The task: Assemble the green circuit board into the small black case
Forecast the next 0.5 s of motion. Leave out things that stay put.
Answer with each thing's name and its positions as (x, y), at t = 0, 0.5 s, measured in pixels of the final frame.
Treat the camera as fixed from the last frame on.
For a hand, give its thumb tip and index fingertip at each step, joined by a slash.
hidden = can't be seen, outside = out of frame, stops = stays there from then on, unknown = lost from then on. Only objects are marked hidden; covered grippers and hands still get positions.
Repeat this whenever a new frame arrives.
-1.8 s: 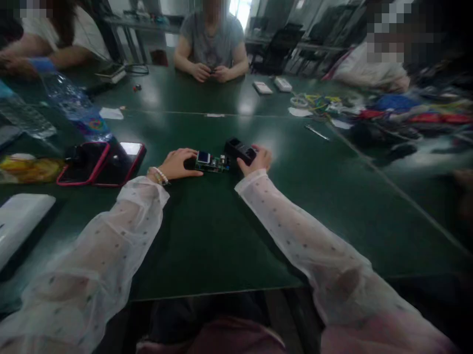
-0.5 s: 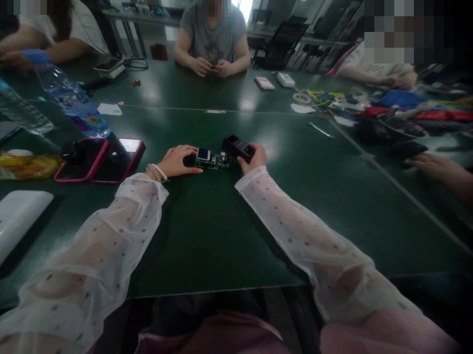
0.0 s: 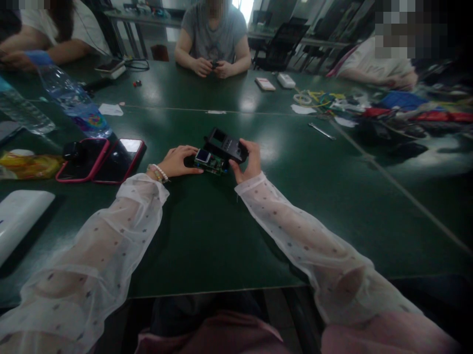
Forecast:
small black case: (226, 147) (218, 154)
right hand: (229, 160)/(238, 139) (223, 167)/(226, 146)

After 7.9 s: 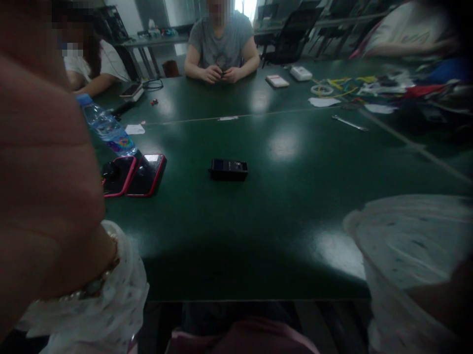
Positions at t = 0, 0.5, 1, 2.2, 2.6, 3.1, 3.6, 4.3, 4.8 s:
small black case: (228, 169) (228, 169) (229, 169) (246, 147) (252, 151) (251, 154) (248, 154) (233, 158) (230, 164)

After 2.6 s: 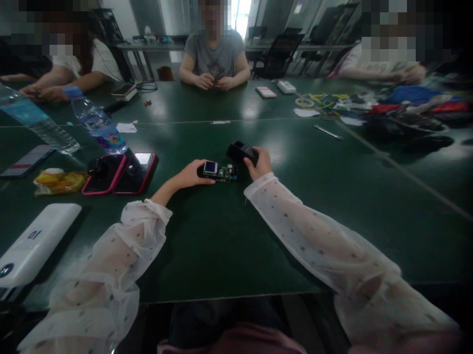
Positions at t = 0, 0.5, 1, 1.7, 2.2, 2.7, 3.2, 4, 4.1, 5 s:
small black case: (242, 154) (242, 157) (238, 157) (225, 160) (221, 165) (221, 165) (221, 168) stops
right hand: (245, 161)/(251, 148) (243, 162)/(251, 148) (240, 167)/(246, 151) (230, 171)/(234, 147) (228, 174)/(229, 152) (228, 174)/(229, 152) (226, 175)/(227, 156) (229, 172)/(225, 161) (228, 172)/(225, 161) (223, 180)/(226, 164)

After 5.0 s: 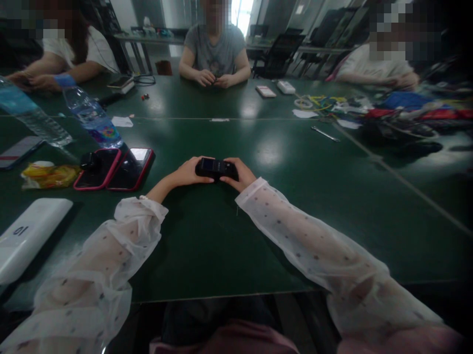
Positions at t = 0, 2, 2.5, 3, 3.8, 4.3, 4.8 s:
green circuit board with small screen: hidden hidden hidden hidden (216, 172) (219, 170) (225, 160)
small black case: (218, 169) (223, 170) (223, 170) (214, 170) (245, 149) (244, 151) (247, 146)
left hand: (213, 182)/(213, 160) (220, 161)/(226, 160) (203, 171)/(197, 148) (205, 181)/(202, 161) (205, 180)/(204, 164) (208, 179)/(208, 164) (214, 169)/(212, 156)
right hand: (221, 179)/(224, 162) (183, 181)/(186, 177) (222, 183)/(226, 161) (224, 181)/(225, 160) (246, 160)/(258, 146) (245, 161)/(253, 147) (249, 155)/(253, 141)

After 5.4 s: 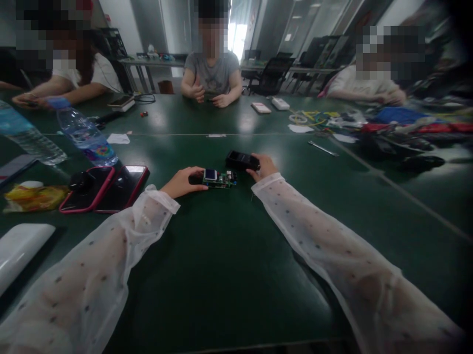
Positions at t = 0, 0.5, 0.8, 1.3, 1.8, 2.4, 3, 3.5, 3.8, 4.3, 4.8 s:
green circuit board with small screen: (218, 179) (214, 195) (213, 196) hidden hidden hidden hidden hidden hidden hidden (219, 192)
small black case: (242, 162) (224, 185) (223, 186) (221, 190) (220, 191) (221, 195) (220, 195) (220, 195) (220, 193) (223, 191) (247, 170)
left hand: (207, 189)/(208, 174) (205, 201)/(208, 179) (205, 201)/(207, 177) (203, 202)/(207, 177) (204, 183)/(206, 179) (205, 186)/(208, 181) (205, 187)/(208, 182) (205, 188)/(208, 182) (205, 185)/(208, 182) (203, 200)/(207, 178) (202, 199)/(207, 183)
right hand: (246, 171)/(250, 155) (231, 196)/(234, 173) (231, 195)/(232, 174) (225, 200)/(229, 176) (227, 202)/(227, 180) (228, 203)/(227, 186) (233, 192)/(231, 182) (235, 191)/(232, 182) (233, 189)/(231, 184) (226, 201)/(230, 183) (247, 179)/(257, 168)

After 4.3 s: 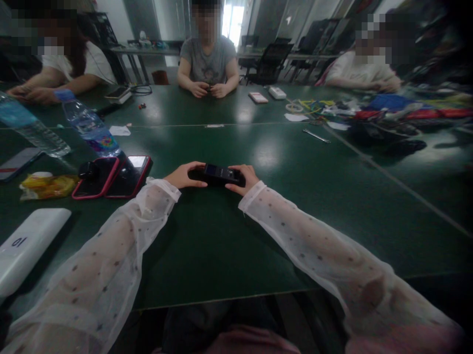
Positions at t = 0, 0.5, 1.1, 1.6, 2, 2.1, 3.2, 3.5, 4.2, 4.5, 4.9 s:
small black case: (222, 176) (244, 156) (243, 163) (243, 163) (234, 161) (233, 161) (218, 181) (219, 180) (222, 179) (220, 177) (220, 174)
left hand: (204, 185)/(207, 166) (204, 185)/(207, 170) (204, 185)/(208, 171) (204, 185)/(207, 171) (204, 185)/(208, 170) (203, 185)/(208, 170) (204, 177)/(208, 169) (205, 177)/(208, 170) (206, 173)/(208, 171) stops
right hand: (225, 185)/(228, 169) (244, 165)/(254, 155) (241, 169)/(251, 156) (243, 171)/(251, 159) (238, 173)/(246, 156) (237, 176)/(245, 157) (228, 184)/(228, 174) (231, 180)/(230, 171) (226, 193)/(228, 170) (228, 188)/(229, 170) (228, 186)/(230, 168)

